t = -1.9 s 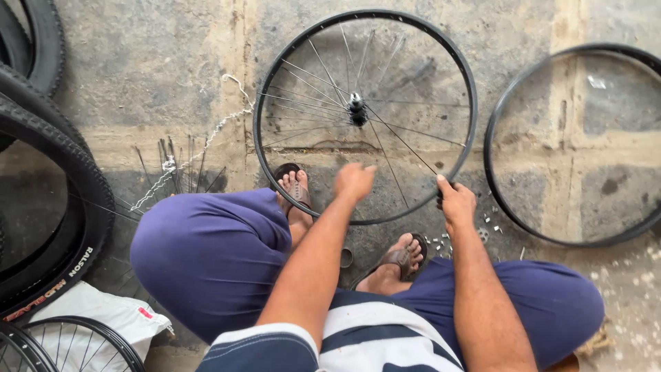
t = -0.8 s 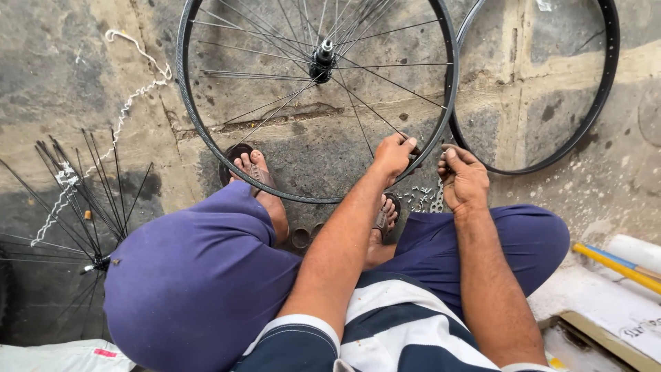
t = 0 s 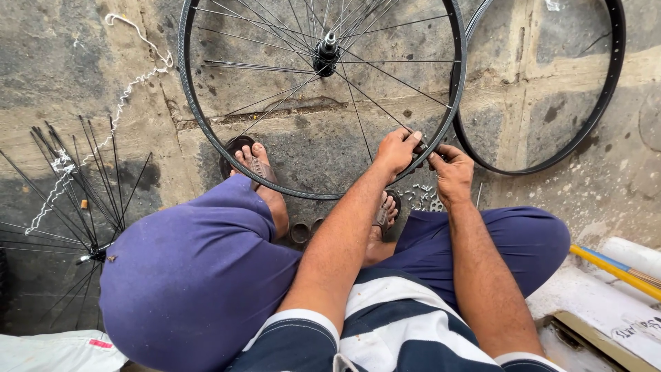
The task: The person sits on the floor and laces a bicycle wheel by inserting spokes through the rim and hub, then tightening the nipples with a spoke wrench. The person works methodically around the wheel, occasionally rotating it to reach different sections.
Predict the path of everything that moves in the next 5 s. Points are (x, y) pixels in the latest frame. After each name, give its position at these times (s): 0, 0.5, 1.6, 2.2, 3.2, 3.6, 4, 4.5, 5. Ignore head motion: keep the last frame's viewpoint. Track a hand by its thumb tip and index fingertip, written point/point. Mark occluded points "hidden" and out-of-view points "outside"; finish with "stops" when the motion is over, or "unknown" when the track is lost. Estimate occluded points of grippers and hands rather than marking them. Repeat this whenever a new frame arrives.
left hand: (419, 133)/(418, 141) (419, 134)/(419, 143) (416, 132)/(420, 126) (407, 132)/(406, 130) (409, 137)/(403, 137) (409, 138)/(404, 136) (409, 143)/(403, 140) stops
right hand: (429, 153)/(432, 146) (429, 152)/(431, 145) (422, 141)/(425, 130) (412, 134)/(413, 127) (408, 144)/(411, 136) (414, 146)/(413, 134) (417, 146)/(418, 138) (421, 146)/(419, 142) (420, 146)/(417, 144)

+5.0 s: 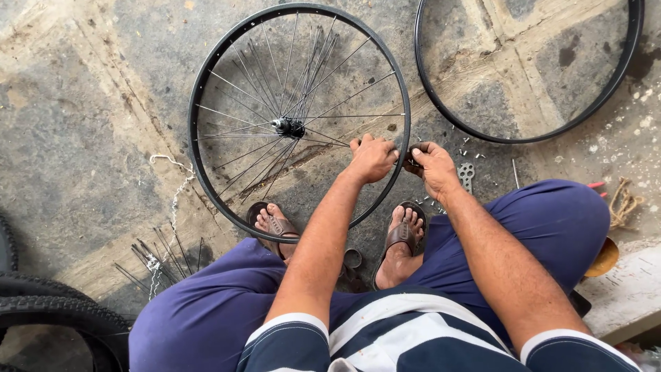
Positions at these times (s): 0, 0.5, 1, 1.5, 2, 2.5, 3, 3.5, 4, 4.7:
left hand: (398, 154)/(395, 153) (374, 159)/(374, 163) (398, 156)/(393, 154) (408, 147)/(401, 146) (410, 147)/(405, 147) (409, 149)/(405, 147) (407, 149)/(404, 148) (411, 154)/(401, 146) (407, 150)/(391, 146) (408, 149)/(390, 144)
right hand: (414, 148)/(411, 147) (412, 145)/(411, 144) (432, 160)/(432, 156) (438, 151)/(434, 148) (435, 153)/(440, 150) (424, 155)/(426, 146) (425, 160)/(425, 150) (420, 156)/(424, 150) (424, 160)/(421, 150) (417, 162)/(413, 159)

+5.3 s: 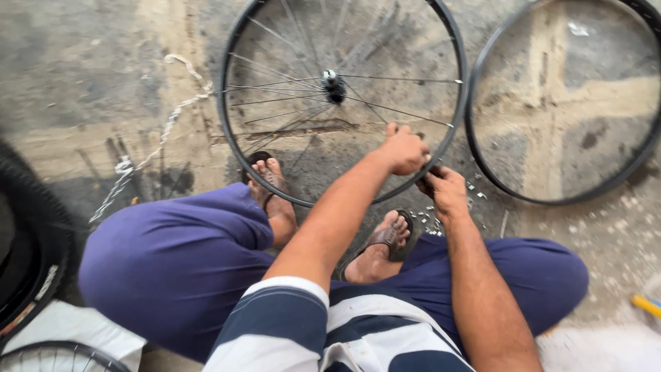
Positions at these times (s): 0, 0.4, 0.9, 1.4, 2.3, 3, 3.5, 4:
partly laced black bicycle wheel: (341, 88) (340, 90) (341, 90) (341, 90) (342, 85) (338, 88) (346, 112) (347, 139)
left hand: (425, 162)/(425, 160) (423, 163)/(420, 162) (425, 160)/(420, 160) (425, 160)/(422, 158) (362, 136)/(347, 132) (360, 131)/(356, 125) (408, 143)/(398, 137) (305, 8)/outside
right hand: (425, 171)/(422, 169) (422, 174)/(420, 171) (422, 173)/(419, 170) (422, 171)/(421, 169) (427, 168)/(424, 163) (413, 181)/(411, 186) (407, 192)/(401, 201) (376, 228)/(375, 233)

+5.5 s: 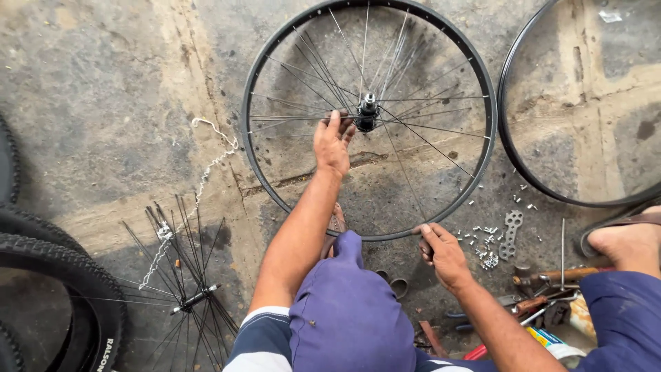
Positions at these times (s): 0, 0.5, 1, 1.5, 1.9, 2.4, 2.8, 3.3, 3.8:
left hand: (334, 114)/(336, 113) (388, 196)/(388, 197) (396, 192)/(398, 193) (399, 181)/(387, 182) (405, 190)/(395, 193) (453, 187)/(444, 187) (467, 184)/(460, 186) stops
right hand: (426, 227)/(415, 234) (424, 223)/(417, 239) (416, 223)/(411, 240) (435, 267)/(425, 258) (435, 236)/(431, 226) (461, 235)/(458, 233) (486, 210)/(487, 203) (491, 200)/(493, 193) (485, 199)/(491, 192)

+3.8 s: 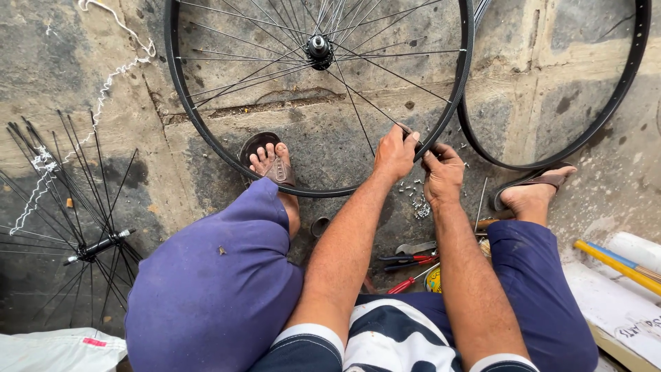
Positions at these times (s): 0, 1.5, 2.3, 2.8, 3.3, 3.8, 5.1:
partly laced black bicycle wheel: (319, 53) (311, 41) (311, 43) (311, 42) (312, 39) (314, 42) (315, 36)
left hand: (415, 135)/(408, 137) (409, 138)/(417, 129) (405, 139)/(414, 127) (407, 141)/(416, 129) (405, 139)/(414, 129) (406, 141)/(415, 128) (398, 118)/(393, 124)
right hand: (425, 150)/(431, 143) (415, 155)/(419, 144) (412, 156)/(414, 143) (415, 154)/(413, 147) (405, 153)/(405, 147) (407, 151)/(405, 148) (412, 141)/(411, 135)

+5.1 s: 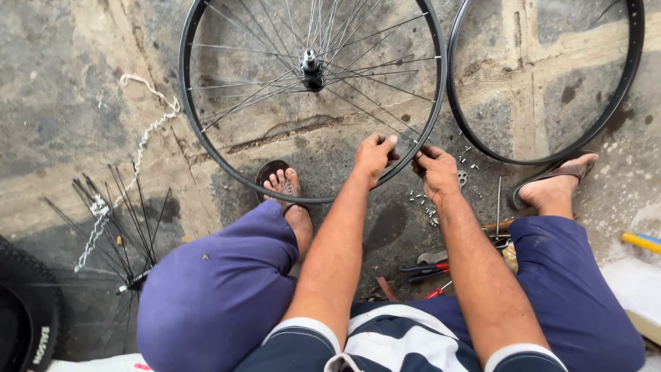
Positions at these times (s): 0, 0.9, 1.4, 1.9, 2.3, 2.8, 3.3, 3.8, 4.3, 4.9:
partly laced black bicycle wheel: (312, 72) (314, 71) (314, 83) (317, 85) (317, 86) (316, 86) (315, 85) (315, 87) (307, 87) (328, 83)
left hand: (397, 132)/(394, 138) (390, 158)/(381, 151) (409, 147)/(400, 143) (414, 145)/(404, 143) (415, 146)/(404, 144) (414, 145)/(404, 144) (415, 144)/(407, 146) (418, 146)/(414, 153) (410, 144)/(406, 153) (385, 124)/(384, 132)
right hand: (416, 151)/(415, 146) (422, 145)/(424, 142) (425, 169)/(428, 162) (428, 163)/(431, 156) (428, 164)/(430, 157) (428, 164)/(430, 157) (428, 162)/(430, 156) (427, 164)/(430, 156) (424, 188)/(426, 184) (407, 193)/(406, 192)

